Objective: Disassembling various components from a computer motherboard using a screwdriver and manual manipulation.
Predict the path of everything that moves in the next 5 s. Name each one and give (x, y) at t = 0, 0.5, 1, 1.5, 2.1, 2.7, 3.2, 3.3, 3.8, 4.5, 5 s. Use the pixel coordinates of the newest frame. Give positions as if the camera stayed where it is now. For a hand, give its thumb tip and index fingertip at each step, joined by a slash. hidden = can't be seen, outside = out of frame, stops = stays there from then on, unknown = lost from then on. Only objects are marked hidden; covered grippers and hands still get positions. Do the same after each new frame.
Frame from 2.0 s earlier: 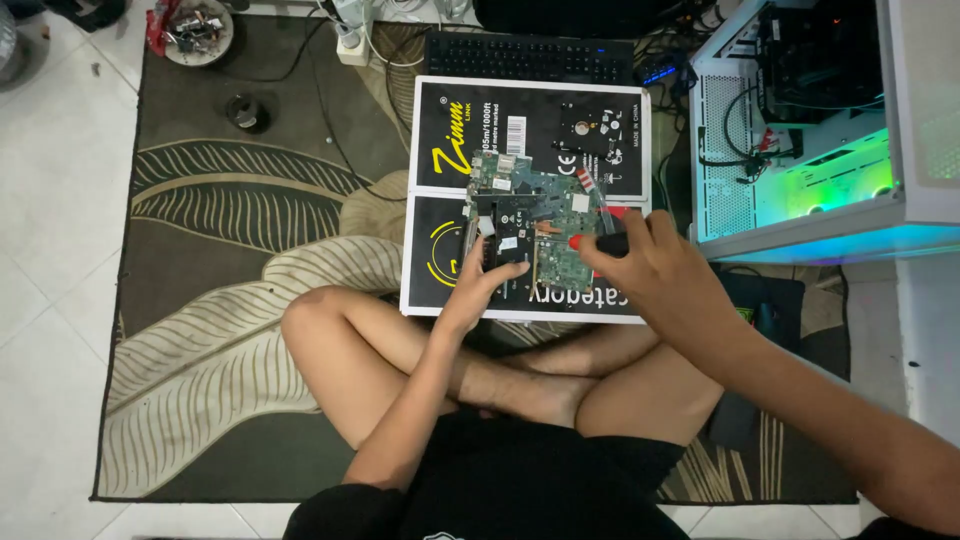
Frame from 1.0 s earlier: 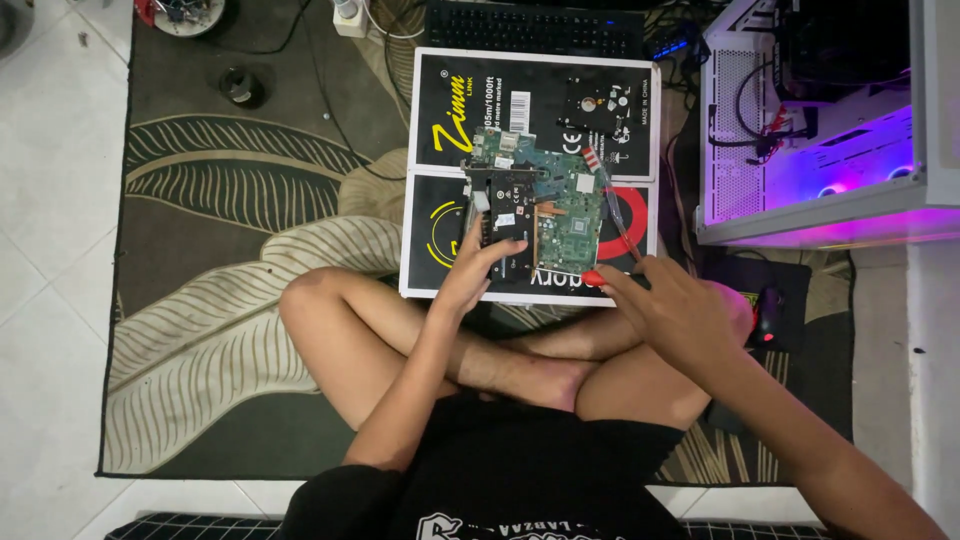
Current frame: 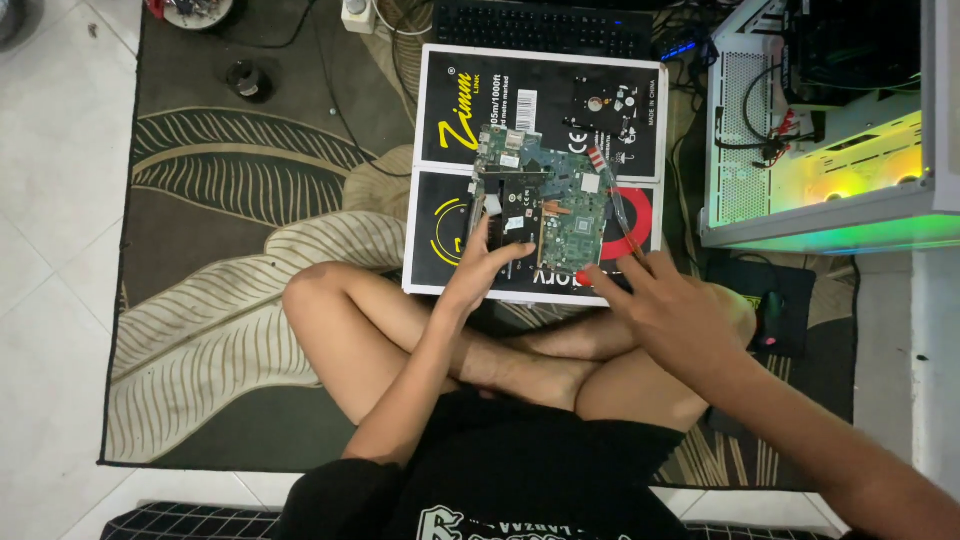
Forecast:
red and black screwdriver: (586, 276) (586, 276) (591, 275) (578, 281) (565, 279) (565, 287) (559, 287) (558, 284) (556, 282) (620, 139) (633, 137)
left hand: (532, 252)/(520, 215) (535, 245)/(516, 207) (531, 244)/(514, 212) (531, 241)/(515, 209) (535, 245)/(521, 212) (537, 235)/(505, 201) (546, 230)/(503, 198) (547, 225)/(499, 196) (540, 227)/(499, 196) (545, 220)/(515, 184) (531, 181)/(487, 161)
right hand: (615, 292)/(592, 270) (593, 289)/(591, 277) (597, 291)/(604, 260) (592, 294)/(583, 283) (583, 291)/(571, 281) (574, 291)/(567, 288) (573, 298)/(565, 284) (580, 282)/(582, 270) (580, 279)/(584, 275) (614, 148)/(616, 130) (543, 237)/(544, 235)

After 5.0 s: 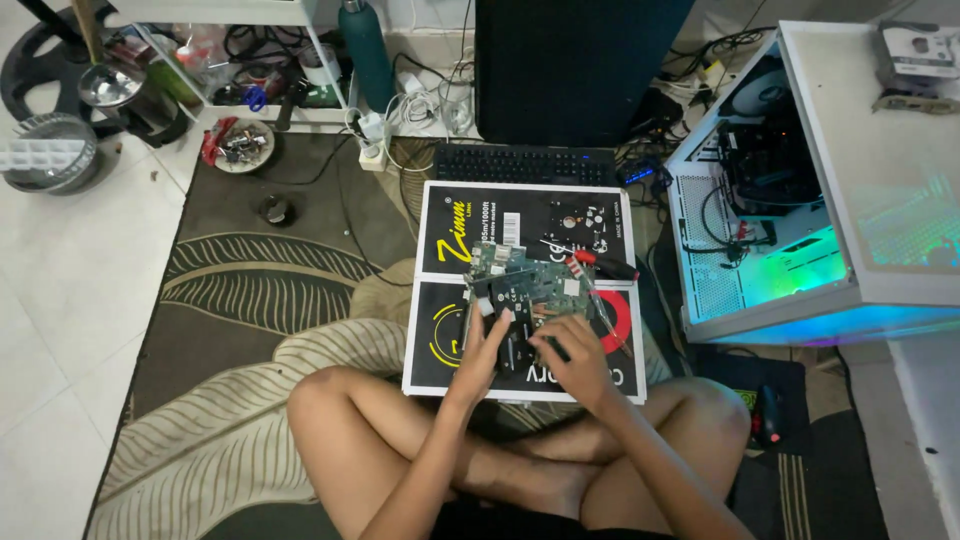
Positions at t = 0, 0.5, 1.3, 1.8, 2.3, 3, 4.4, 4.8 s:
left hand: (517, 290)/(482, 278) (501, 288)/(476, 278) (490, 290)/(472, 279) (497, 287)/(475, 276) stops

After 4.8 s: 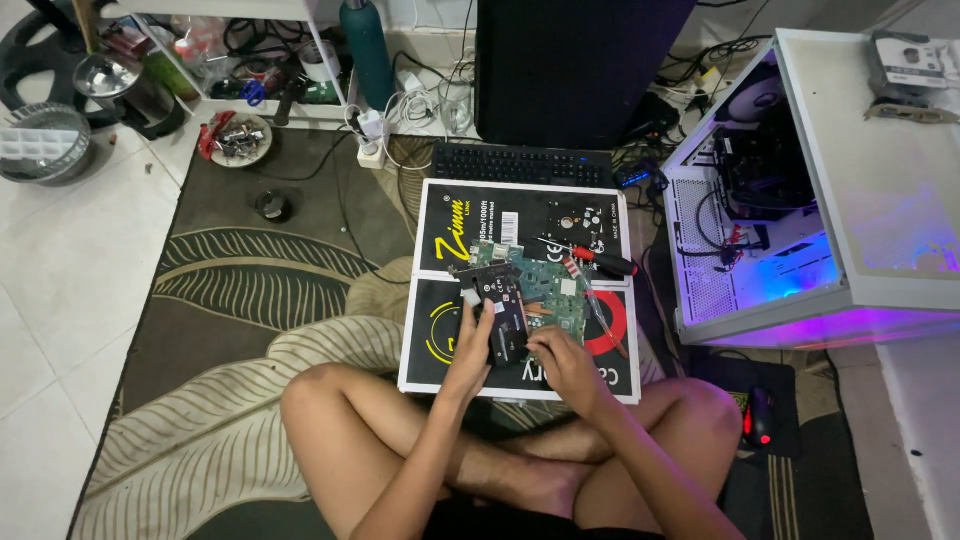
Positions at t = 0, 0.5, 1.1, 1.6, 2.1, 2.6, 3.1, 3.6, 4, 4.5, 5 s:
small black graphics card: (501, 312) (503, 316) (501, 312) (501, 310) (504, 306) (509, 302) (521, 305) (514, 316) (504, 320) (494, 315) (499, 311)
tiny metal screw: hidden (551, 314) (501, 213) (473, 198) (527, 195) (913, 241) (900, 262) hidden hidden hidden hidden
left hand: (494, 283)/(471, 278) (496, 284)/(474, 276) (494, 287)/(475, 283) (494, 278)/(475, 283) (494, 281)/(473, 291) (495, 300)/(506, 292) (504, 298)/(518, 296) (493, 293)/(492, 293) (498, 300)/(481, 295) (485, 289)/(468, 288) (489, 297)/(474, 289)
right hand: (531, 344)/(529, 345) (564, 319)/(549, 314) (507, 201)/(509, 196) (470, 204)/(475, 200) (527, 199)/(534, 183) (922, 248)/outside (906, 273)/(950, 247) (667, 337)/(664, 323) (508, 365)/(512, 357) (491, 361)/(495, 359) (504, 361)/(498, 352)

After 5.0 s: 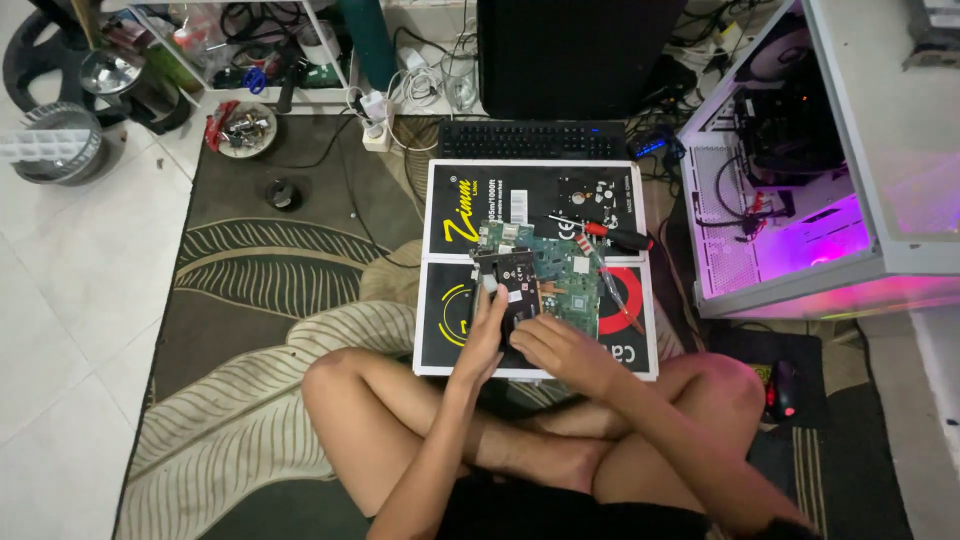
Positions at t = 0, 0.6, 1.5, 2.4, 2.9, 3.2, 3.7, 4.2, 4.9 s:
left hand: (503, 280)/(488, 270) (495, 282)/(463, 278) (498, 274)/(477, 266) (499, 284)/(488, 267) (502, 286)/(474, 272) (499, 285)/(486, 266) stops
right hand: (521, 343)/(514, 334) (522, 339)/(531, 337) (521, 347)/(526, 340) (521, 337)/(521, 341) (526, 338)/(534, 342) (526, 338)/(527, 340) (524, 341)/(529, 339) (528, 341)/(521, 337) (520, 342)/(528, 345)

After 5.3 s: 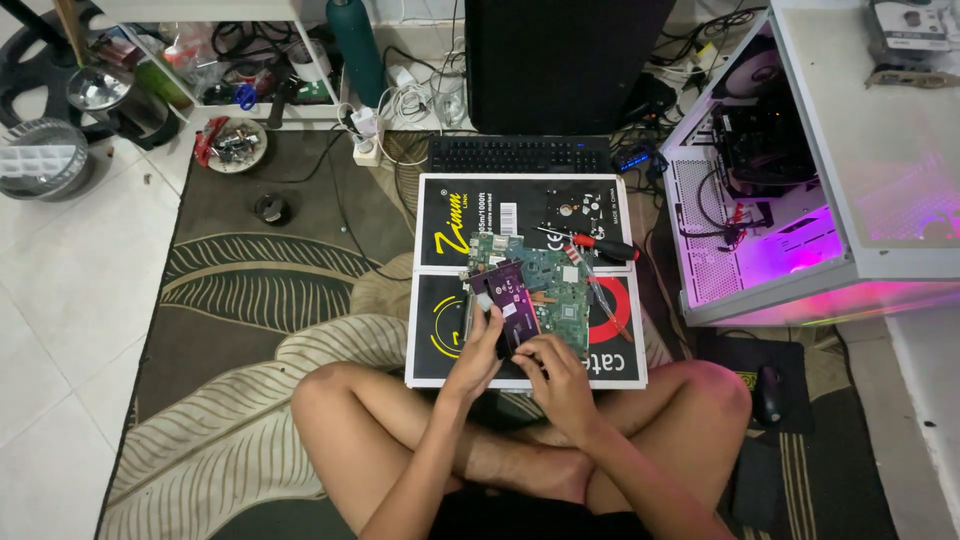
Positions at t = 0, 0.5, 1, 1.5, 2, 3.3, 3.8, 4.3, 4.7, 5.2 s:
small black graphics card: (509, 305) (508, 304) (506, 304) (508, 303) (508, 304) (508, 312) (518, 306) (523, 307) (519, 310) (517, 325)
tiny metal screw: hidden hidden hidden hidden hidden (576, 326) (933, 288) (915, 244) (917, 247) hidden
left hand: (495, 298)/(481, 282) (491, 298)/(479, 283) (491, 291)/(478, 280) (493, 299)/(485, 281) (493, 296)/(483, 280) (496, 290)/(486, 279) (501, 305)/(516, 292) (504, 304)/(516, 289) (504, 305)/(524, 296) (534, 336)/(520, 314)
right hand: (515, 354)/(517, 354) (518, 353)/(512, 353) (516, 352)/(513, 354) (514, 353)/(523, 352) (515, 353)/(523, 350) (582, 330)/(575, 322) (934, 300)/(951, 289) (917, 256)/(926, 246) (936, 269)/(945, 271) (551, 314)/(560, 314)

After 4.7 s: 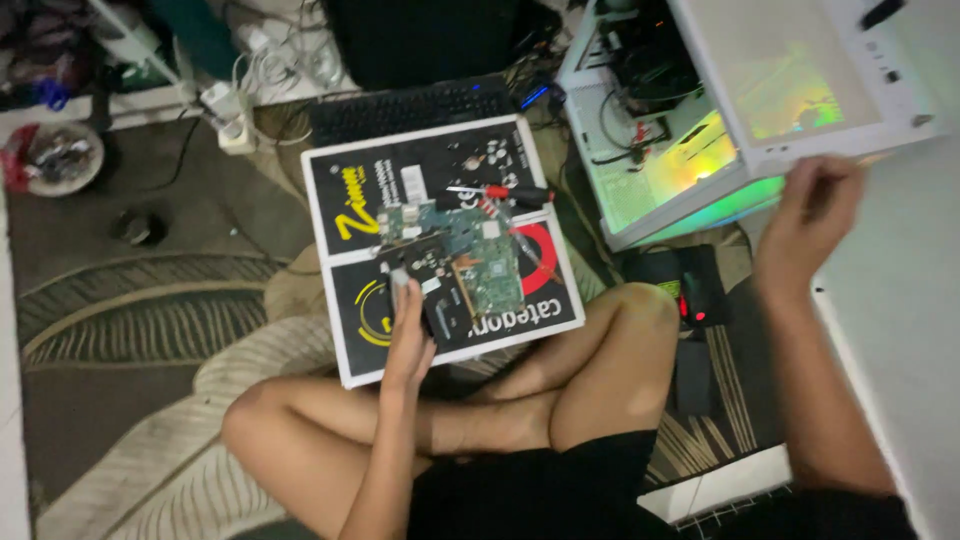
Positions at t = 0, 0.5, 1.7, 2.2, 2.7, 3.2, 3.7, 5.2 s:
small black graphics card: (429, 288) (432, 302) (429, 294) (428, 294) (426, 295) (428, 294) (425, 296) (411, 304)
left hand: (411, 287)/(432, 271) (451, 310)/(434, 289) (441, 312)/(413, 282) (443, 311)/(411, 281) (443, 307)/(413, 276) (444, 306)/(412, 276) (448, 311)/(405, 274) (447, 308)/(399, 271)
right hand: (802, 168)/(810, 168) (462, 285)/(471, 283) (439, 295)/(451, 292) (440, 294)/(442, 288) (438, 292)/(448, 289) (442, 288)/(438, 287) (436, 287)/(443, 289) (445, 295)/(446, 293)

